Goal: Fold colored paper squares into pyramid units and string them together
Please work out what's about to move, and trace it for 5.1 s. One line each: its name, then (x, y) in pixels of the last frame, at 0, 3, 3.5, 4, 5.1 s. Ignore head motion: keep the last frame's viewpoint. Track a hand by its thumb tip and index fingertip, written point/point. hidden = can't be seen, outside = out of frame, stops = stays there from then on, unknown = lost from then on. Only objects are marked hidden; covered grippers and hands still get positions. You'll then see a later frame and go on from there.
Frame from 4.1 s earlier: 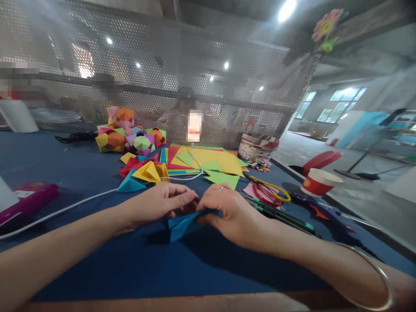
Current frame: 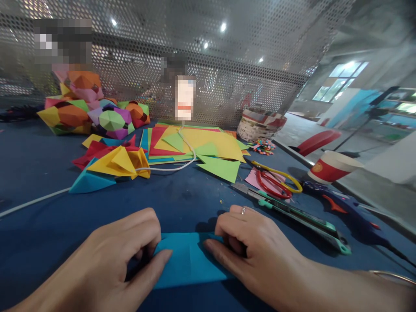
blue paper square: (190, 258) (190, 260) (189, 261) (190, 261) (209, 252)
right hand: (209, 237)/(228, 254) outside outside (243, 297)/(231, 307) (244, 264)/(235, 282)

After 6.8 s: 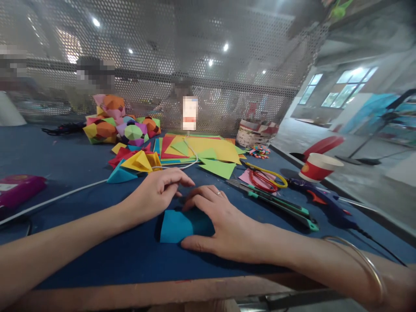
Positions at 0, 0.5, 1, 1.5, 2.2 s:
blue paper square: (187, 226) (201, 194) (203, 191) (194, 202) (192, 217)
left hand: (182, 187)/(194, 189) (187, 163)/(201, 185) (194, 185)/(185, 189) (182, 191)/(173, 179) (183, 265)/(195, 191)
right hand: (180, 248)/(182, 214) (200, 191)/(206, 193) (213, 180)/(213, 163) (219, 199)/(196, 188) (209, 227)/(194, 217)

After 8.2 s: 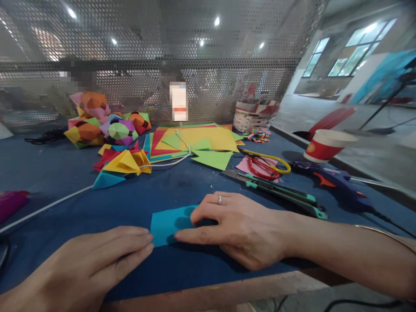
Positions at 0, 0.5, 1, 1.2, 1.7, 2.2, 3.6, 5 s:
blue paper square: (181, 224) (183, 224) (184, 225) (184, 226) (183, 223) (185, 226) (187, 219) (194, 218)
left hand: (122, 270)/(157, 252) (148, 258)/(181, 246) unknown
right hand: (213, 236)/(187, 244) (213, 240)/(198, 251) (227, 231)/(230, 250) (225, 225)/(225, 244) (190, 229)/(196, 207) (196, 253)/(193, 231) (194, 209)/(210, 214) (207, 209)/(216, 213)

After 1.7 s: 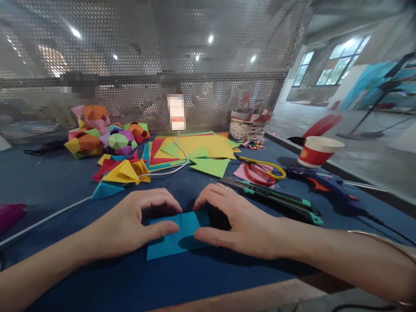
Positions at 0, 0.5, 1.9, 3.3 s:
blue paper square: (182, 232) (184, 235) (186, 228) (193, 227)
left hand: (181, 221)/(183, 215) (162, 215)/(168, 231) (170, 217)/(156, 241) unknown
right hand: (189, 238)/(195, 215) (195, 262)/(192, 240) (192, 218)/(209, 222) (205, 218)/(215, 221)

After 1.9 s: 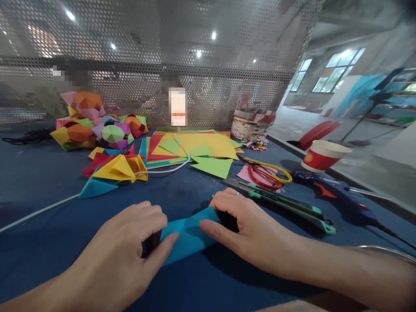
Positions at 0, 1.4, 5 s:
right hand: (196, 224)/(214, 229) (209, 223)/(221, 228) (229, 239)/(197, 213)

